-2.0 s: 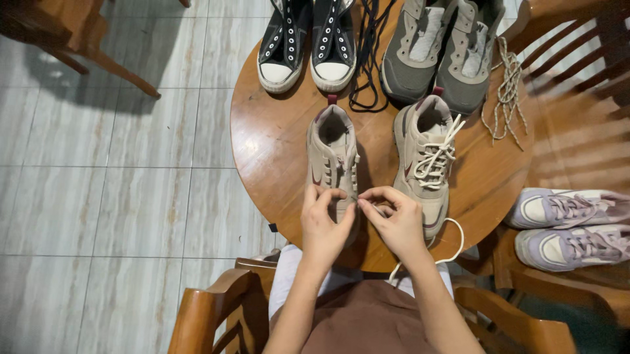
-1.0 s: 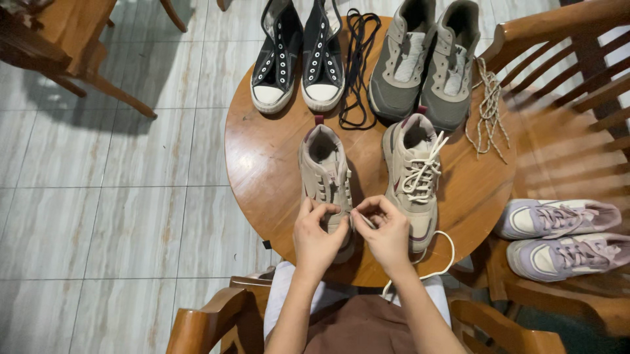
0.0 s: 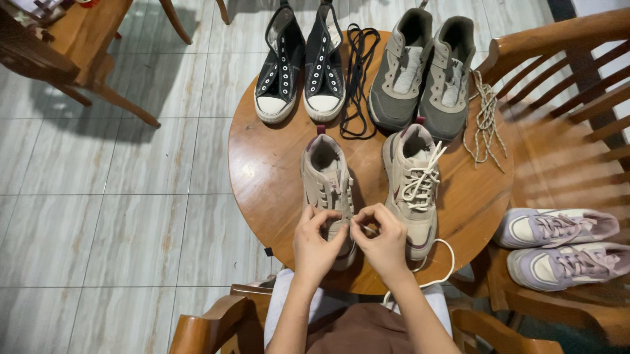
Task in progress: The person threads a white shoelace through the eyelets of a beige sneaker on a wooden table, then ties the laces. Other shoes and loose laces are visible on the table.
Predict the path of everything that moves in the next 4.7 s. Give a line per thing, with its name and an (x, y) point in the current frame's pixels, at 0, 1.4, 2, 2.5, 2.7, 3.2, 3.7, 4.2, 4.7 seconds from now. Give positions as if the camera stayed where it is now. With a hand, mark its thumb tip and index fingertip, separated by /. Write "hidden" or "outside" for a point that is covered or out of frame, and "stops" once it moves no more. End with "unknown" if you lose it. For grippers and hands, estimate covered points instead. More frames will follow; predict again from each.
white shoelace: (451, 254) (450, 256) (452, 256) (455, 256) (453, 256) (448, 254) (332, 215) (305, 212) (312, 231)
beige sneaker with maroon trim: (329, 199) (329, 201) (330, 201) (331, 200) (328, 200) (326, 199) (324, 199) stops
left hand: (346, 226)/(339, 217) (339, 221)/(337, 215) (343, 223)/(340, 218) (342, 224)/(338, 220) (338, 222)/(332, 221) (326, 223)/(322, 220) (293, 211)/(298, 213) (200, 224)/(207, 217) (271, 212)/(265, 206)
right hand: (354, 222)/(361, 220) (355, 222)/(355, 216) (358, 222)/(358, 217) (357, 222)/(358, 217) (355, 225)/(355, 219) (342, 230)/(352, 212) (340, 229)/(341, 213) stops

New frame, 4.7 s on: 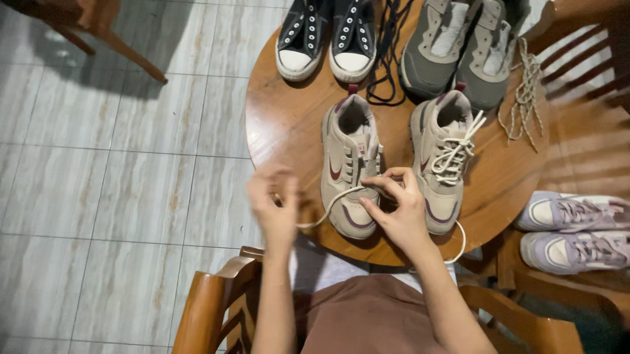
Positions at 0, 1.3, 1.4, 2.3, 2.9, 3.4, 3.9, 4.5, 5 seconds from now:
white shoelace: (333, 202) (321, 179) (341, 184) (328, 181) (378, 179) (374, 125) (379, 166) (385, 168) (391, 120)
beige sneaker with maroon trim: (351, 165) (357, 165) (357, 166) (357, 165) (368, 162) stops
left hand: (293, 179)/(287, 172) (286, 177)/(274, 169) (330, 190)/(322, 178) (279, 176)/(276, 178) (256, 98)/(323, 119) outside outside outside/(384, 42) (368, 54)/(357, 66)
right hand: (363, 200)/(367, 182) (364, 201)/(369, 182) (364, 202)/(369, 183) (362, 201)/(367, 182) (467, 148)/(445, 167) (442, 1)/outside (403, 27)/(396, 17) (399, 24)/(407, 26) (408, 70)/(412, 67)

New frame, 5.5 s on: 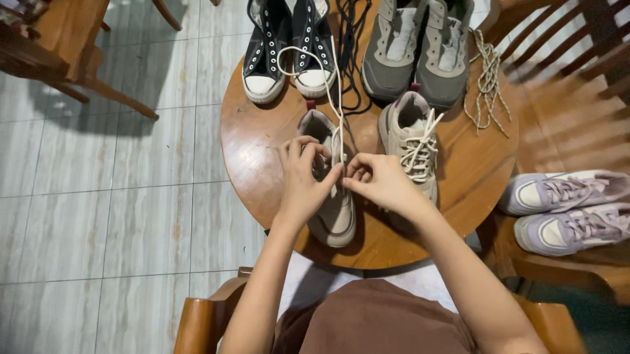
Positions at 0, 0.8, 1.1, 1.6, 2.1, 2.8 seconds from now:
white shoelace: (341, 133) (360, 136) (361, 139) (375, 159) (371, 171) (367, 196)
left hand: (340, 166)/(325, 156) (339, 150)/(331, 145) (341, 146)/(332, 145) (361, 213)/(356, 205) (371, 202)/(378, 204) (373, 233)/(372, 233)
right hand: (344, 181)/(351, 177) (368, 157)/(374, 149) (356, 189)/(360, 179) (414, 150)/(403, 163) (371, 232)/(366, 240) (434, 165)/(417, 161)

